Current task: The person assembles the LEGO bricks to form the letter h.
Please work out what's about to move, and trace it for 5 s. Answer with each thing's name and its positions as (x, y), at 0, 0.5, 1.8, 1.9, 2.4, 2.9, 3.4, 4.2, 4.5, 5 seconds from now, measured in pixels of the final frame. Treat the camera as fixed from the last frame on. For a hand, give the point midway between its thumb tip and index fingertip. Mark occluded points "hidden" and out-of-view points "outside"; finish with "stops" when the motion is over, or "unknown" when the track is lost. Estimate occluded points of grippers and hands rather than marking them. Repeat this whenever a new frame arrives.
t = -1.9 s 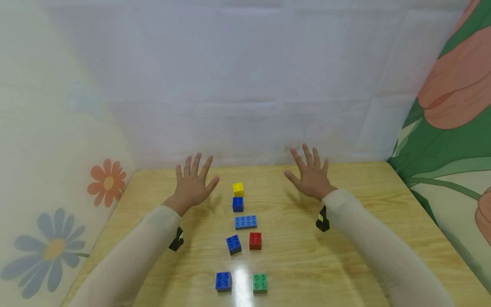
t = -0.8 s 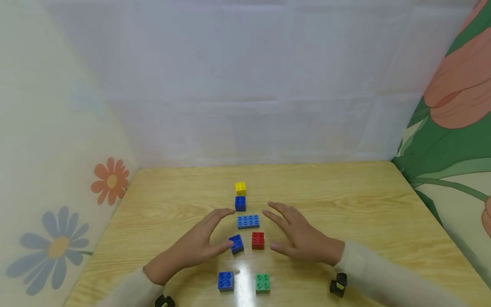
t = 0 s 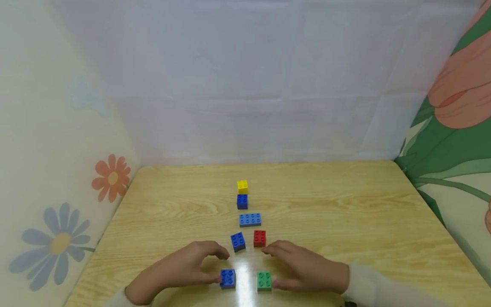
blue square LEGO brick: (228, 278) (228, 278) (237, 273) (238, 272) (242, 271) (245, 269) (247, 268) (247, 268) (247, 272) (249, 272)
green square LEGO brick: (264, 281) (264, 281) (263, 274) (263, 273) (261, 267) (261, 265) (260, 263) (256, 259) (252, 261) (251, 260)
left hand: (211, 265) (212, 273) (220, 269) (221, 269) (226, 267) (230, 265) (232, 264) stops
right hand: (251, 264) (249, 274) (248, 270) (248, 269) (248, 263) (248, 261) (247, 260) (243, 255) (239, 257) (238, 256)

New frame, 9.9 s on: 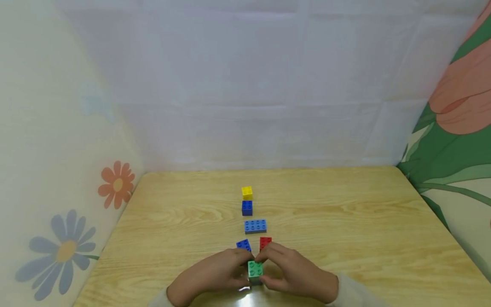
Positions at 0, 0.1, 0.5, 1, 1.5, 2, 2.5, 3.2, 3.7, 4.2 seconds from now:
blue square LEGO brick: (255, 283) (255, 283) (253, 283) (254, 284) (251, 284) (246, 284) (237, 283) (222, 267) (214, 260) (212, 260)
green square LEGO brick: (255, 270) (255, 271) (254, 271) (253, 271) (251, 272) (245, 272) (236, 271) (220, 255) (211, 248) (209, 248)
left hand: (238, 272) (238, 273) (237, 274) (236, 274) (234, 274) (231, 273) (220, 274) (203, 260) (196, 253) (194, 252)
right hand: (242, 267) (241, 267) (239, 268) (241, 258) (246, 238) (246, 237) (246, 236) (246, 239) stops

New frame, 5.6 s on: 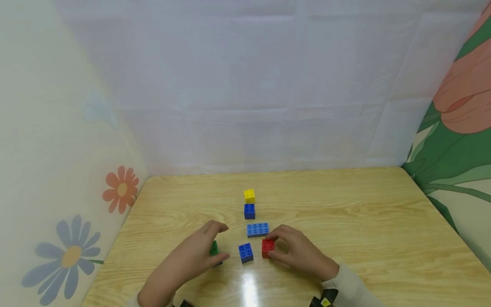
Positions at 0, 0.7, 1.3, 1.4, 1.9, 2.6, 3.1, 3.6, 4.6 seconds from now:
blue square LEGO brick: (245, 252) (245, 252) (246, 253) (246, 253) (248, 253) (255, 258) (257, 261) stops
red square LEGO brick: (268, 247) (269, 244) (268, 244) (268, 243) (267, 242) (262, 245) (260, 250) stops
left hand: (214, 239) (231, 245) (230, 249) (229, 250) (231, 251) (238, 254) stops

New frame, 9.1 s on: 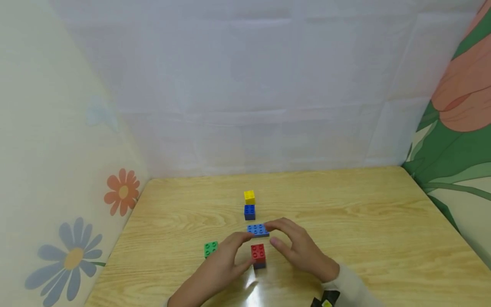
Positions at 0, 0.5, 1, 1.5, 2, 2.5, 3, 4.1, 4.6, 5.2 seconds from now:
blue square LEGO brick: hidden hidden (216, 263) (216, 263) (217, 264) (224, 265) (228, 266) (233, 267) (237, 267) (240, 268)
green square LEGO brick: (210, 249) (210, 249) (210, 249) (210, 249) (214, 251) (221, 253) (226, 254) (229, 255) (234, 256) (238, 260)
long light blue LEGO brick: (258, 230) (258, 230) (258, 230) (258, 230) (258, 230) (258, 230) (258, 229) (248, 238) (245, 243) (243, 248)
left hand: (238, 243) (218, 232) (200, 241) (196, 251) (199, 253) (205, 255) (211, 256) (215, 255) (220, 256) (222, 257)
right hand: (251, 231) (252, 228) (252, 227) (249, 226) (250, 227) (250, 228) (250, 227) (242, 237) (239, 242) (237, 244)

